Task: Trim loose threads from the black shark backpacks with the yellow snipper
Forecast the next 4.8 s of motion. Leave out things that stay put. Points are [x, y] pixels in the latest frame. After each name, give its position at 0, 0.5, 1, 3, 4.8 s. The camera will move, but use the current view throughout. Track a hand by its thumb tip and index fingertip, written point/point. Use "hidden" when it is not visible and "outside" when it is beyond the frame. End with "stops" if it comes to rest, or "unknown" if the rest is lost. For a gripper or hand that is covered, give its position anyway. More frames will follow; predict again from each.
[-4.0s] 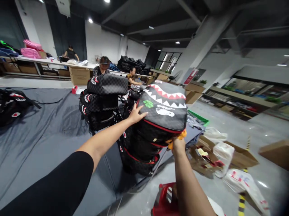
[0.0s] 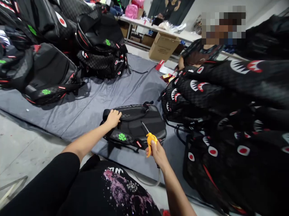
yellow snipper tool with metal tip: [151, 142] [147, 134] [147, 134] [172, 163] [137, 174]
black shark backpack: [135, 125] [136, 130] [135, 131] [140, 132] [143, 130]
left hand: [119, 121]/[121, 114] [121, 112]/[121, 121] [124, 116]/[126, 126] [133, 137]/[134, 143] [118, 120]/[124, 129]
right hand: [150, 140]/[147, 141] [150, 131]/[150, 134] [148, 132]/[148, 136] [175, 158]/[175, 162] [133, 176]/[134, 179]

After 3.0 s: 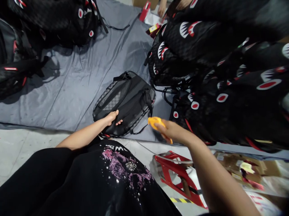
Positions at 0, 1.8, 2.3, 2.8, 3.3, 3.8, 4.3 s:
yellow snipper tool with metal tip: [156, 124] [128, 141] [130, 148] [122, 162] [109, 146] [116, 145] [113, 140]
black shark backpack: [125, 104] [128, 100] [129, 101] [129, 101] [127, 101] [138, 94] [109, 85]
left hand: [119, 110]/[122, 116] [100, 97]/[107, 104] unknown
right hand: [159, 119]/[159, 122] [124, 143]/[126, 144] [128, 152]/[133, 153] [116, 163]/[118, 163] [108, 147]/[110, 148] [112, 145]/[114, 144] [112, 142]/[113, 142]

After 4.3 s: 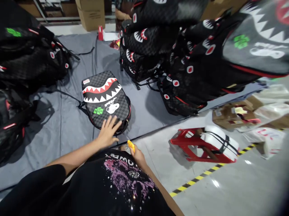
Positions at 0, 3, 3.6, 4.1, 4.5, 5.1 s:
yellow snipper tool with metal tip: [131, 146] hidden [130, 129] [127, 129] [147, 128] [147, 123]
black shark backpack: [106, 101] [113, 114] [111, 113] [112, 111] stops
left hand: [117, 141]/[119, 126] [104, 103]/[101, 111] [112, 102]/[107, 109] [122, 109]/[113, 112] [116, 105]/[111, 108] [116, 105]/[111, 108]

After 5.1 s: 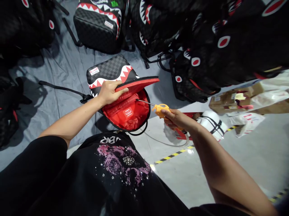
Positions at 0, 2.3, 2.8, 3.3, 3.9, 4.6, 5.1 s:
yellow snipper tool with metal tip: [161, 110] hidden [158, 115] [144, 128] [130, 124] [103, 97] [101, 114]
black shark backpack: [118, 92] [171, 84] stops
black shark backpack: [100, 24] [104, 76] [62, 65] [92, 87] [98, 100] [93, 110] [87, 109]
left hand: [129, 89]/[120, 92] [107, 103]/[113, 98] unknown

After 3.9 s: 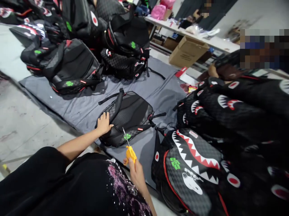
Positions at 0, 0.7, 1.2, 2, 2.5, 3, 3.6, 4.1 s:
yellow snipper tool with metal tip: [131, 154] [131, 120] [121, 127] [133, 125] [150, 130] [158, 148] [153, 152] [130, 165]
black shark backpack: [126, 118] [118, 120] [116, 116] [116, 115] [115, 116] [117, 117] [120, 121] [123, 118]
left hand: [114, 124]/[109, 113] [96, 117]/[102, 125] [99, 117]/[103, 126] [108, 126]/[106, 121] [116, 130]/[118, 120] [119, 132]/[121, 130] [127, 144]/[127, 134] [101, 116]/[104, 120]
right hand: [131, 156]/[127, 157] [130, 118]/[133, 123] [121, 122]/[124, 127] [133, 120]/[136, 125] [147, 130]/[149, 134] [151, 152]/[155, 159] [152, 154]/[153, 155] [127, 166]/[128, 166]

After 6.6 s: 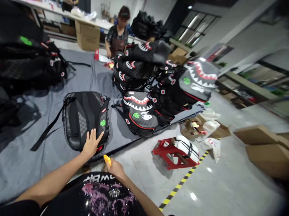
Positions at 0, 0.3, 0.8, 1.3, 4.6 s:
yellow snipper tool with metal tip: [107, 160] [110, 150] [117, 163] [129, 173] hidden
black shark backpack: [86, 120] [94, 110] [104, 120] [105, 120] [89, 130]
left hand: [95, 145]/[103, 133] [105, 123]/[102, 109] [99, 159]/[99, 154] [95, 141]/[97, 131] [92, 120]/[94, 125]
right hand: [108, 163]/[109, 162] [110, 152]/[111, 151] [116, 165]/[117, 164] [127, 173]/[125, 175] unknown

